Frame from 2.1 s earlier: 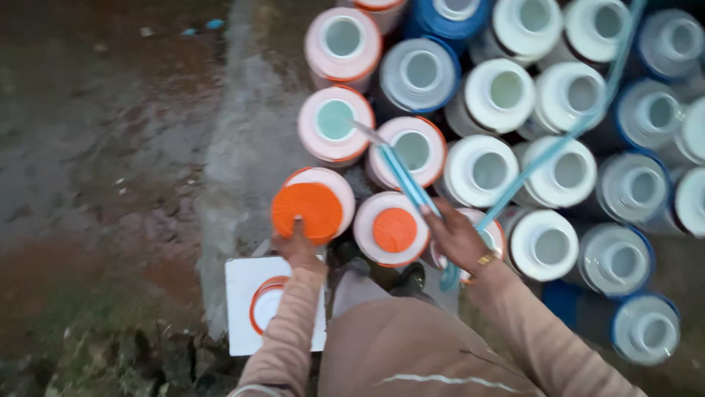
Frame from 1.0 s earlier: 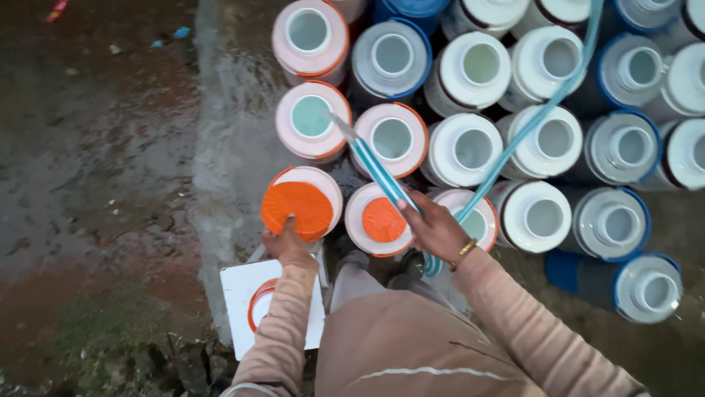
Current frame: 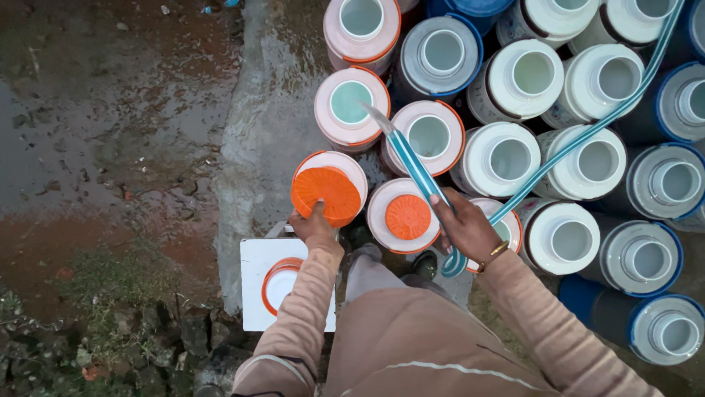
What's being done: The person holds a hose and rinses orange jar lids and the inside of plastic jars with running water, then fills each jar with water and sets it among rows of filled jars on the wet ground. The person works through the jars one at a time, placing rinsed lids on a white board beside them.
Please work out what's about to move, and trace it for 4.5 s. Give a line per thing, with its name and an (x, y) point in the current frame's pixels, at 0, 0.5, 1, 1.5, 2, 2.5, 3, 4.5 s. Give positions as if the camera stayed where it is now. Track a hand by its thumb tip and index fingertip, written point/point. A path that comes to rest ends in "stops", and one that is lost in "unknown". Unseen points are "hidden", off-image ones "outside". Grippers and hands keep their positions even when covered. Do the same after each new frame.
teal and white striped hose: (427, 185) (430, 191) (425, 192) (422, 191) (409, 185) (406, 171) (403, 171) (446, 243)
orange lid with white underside: (325, 196) (324, 195) (321, 196) (321, 197) (304, 194) (294, 196) (297, 177) (347, 99)
left hand: (318, 199)/(304, 200) (320, 199)/(311, 192) (313, 200)/(306, 191) (311, 205)/(297, 204) (291, 202)/(282, 198) (284, 206)/(276, 204) (279, 198)/(277, 194) (380, 112)/(336, 82)
right hand: (432, 198)/(430, 207) (432, 201)/(427, 202) (427, 203)/(424, 189) (426, 203)/(424, 204) (413, 196)/(412, 196) (406, 178)/(406, 185) (406, 180)/(406, 183) (448, 254)/(443, 251)

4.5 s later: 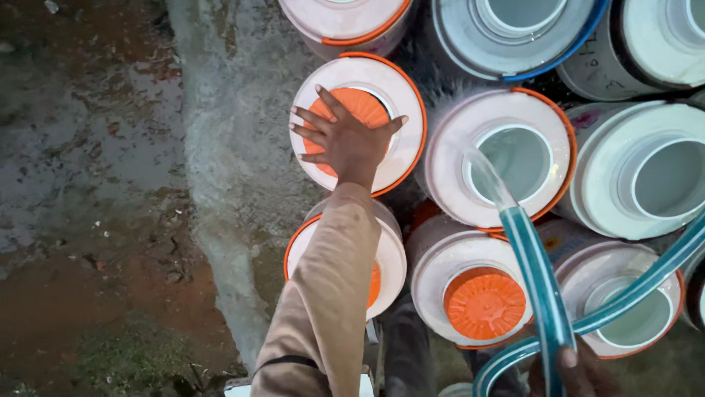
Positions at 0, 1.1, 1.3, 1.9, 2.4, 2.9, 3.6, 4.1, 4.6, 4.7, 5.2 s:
teal and white striped hose: (555, 325) (527, 358) (551, 347) (575, 338) outside outside outside outside outside outside outside
left hand: (409, 123)/(320, 84) (377, 167)/(360, 75) (405, 137)/(321, 90) (398, 193)/(396, 168) (533, 371)/(521, 342) outside outside outside outside outside outside
right hand: (567, 354)/(550, 336) (542, 373)/(523, 351) (560, 369)/(532, 353) (592, 360)/(550, 352) outside outside outside outside outside outside outside

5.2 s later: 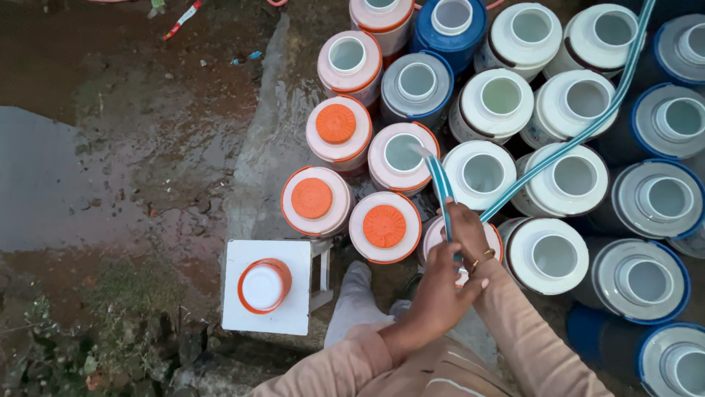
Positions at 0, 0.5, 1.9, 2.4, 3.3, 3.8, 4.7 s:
teal and white striped hose: (445, 193) (447, 195) (439, 197) (435, 201) (445, 197) (450, 206) (452, 221)
left hand: (486, 283)/(466, 253) (486, 292)/(466, 252) (475, 289)/(460, 264) (438, 265)/(424, 232) (459, 281)/(447, 286) (459, 295)/(453, 289) (424, 268)/(423, 259)
right hand: (451, 197)/(440, 213) (452, 199)/(441, 214) (446, 204)/(434, 219) (440, 207)/(429, 221) (448, 203)/(435, 216) (451, 211)/(437, 222) (456, 228)/(442, 238)

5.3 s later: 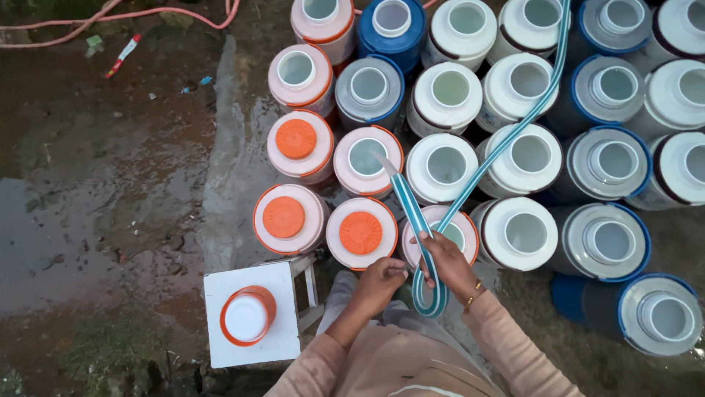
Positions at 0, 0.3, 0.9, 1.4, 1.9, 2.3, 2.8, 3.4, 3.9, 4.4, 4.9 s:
teal and white striped hose: (420, 226) (422, 226) (415, 224) (414, 220) (417, 216) (420, 217) (425, 219) (432, 223) (426, 222) (438, 220) (445, 243)
left hand: (404, 276)/(403, 266) (404, 276)/(403, 268) (400, 266)/(399, 258) (396, 265)/(396, 256) (404, 257)/(402, 250) (406, 263)/(405, 255) (411, 266)/(409, 256) (417, 274)/(415, 265) (373, 296)/(366, 288) (286, 310)/(238, 321) (292, 321)/(255, 317)
right hand: (423, 234)/(413, 245) (425, 234)/(415, 245) (419, 230)/(410, 243) (419, 228)/(409, 241) (422, 224)/(412, 235) (426, 227)/(415, 240) (430, 227)/(419, 240) (439, 233)/(428, 244) (432, 228)/(421, 242) (444, 229)/(433, 240) (448, 250)/(436, 264)

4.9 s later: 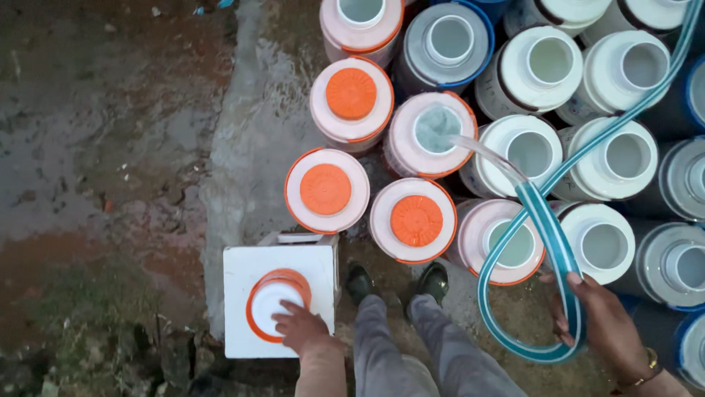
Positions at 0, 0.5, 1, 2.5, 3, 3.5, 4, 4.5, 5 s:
teal and white striped hose: (563, 259) (556, 262) (607, 271) (429, 258) (210, 257) (193, 240) (209, 250) (220, 258) (226, 269)
orange lid with white underside: (277, 309) (272, 311) (262, 311) (164, 328) (89, 216) (117, 160) (102, 174) (112, 198) (154, 220)
left hand: (319, 309)/(277, 301) (308, 306)/(261, 292) (290, 311)/(249, 295) (200, 321)/(196, 291) (134, 219)/(135, 206) (102, 169)/(110, 166) (113, 187)/(104, 181) (143, 217)/(139, 190) (173, 236)/(167, 212)
right hand: (570, 270)/(541, 282) (563, 278)/(540, 281) (618, 284)/(576, 285) (447, 279)/(430, 279) (220, 284)/(233, 260) (196, 265)/(222, 245) (215, 271)/(245, 259) (230, 279)/(255, 271) (236, 287)/(264, 279)

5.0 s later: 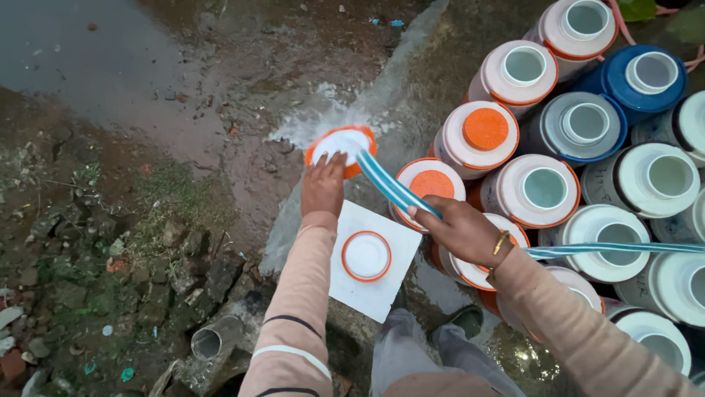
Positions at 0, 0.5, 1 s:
teal and white striped hose: (405, 201) (451, 192) (563, 214)
orange lid with white underside: (342, 151) (282, 129) (336, 150)
left hand: (338, 170)/(345, 151) (285, 135)/(255, 136) (318, 159)/(322, 151)
right hand: (414, 214)/(420, 222) (455, 208)/(454, 219) (566, 231)/(543, 237)

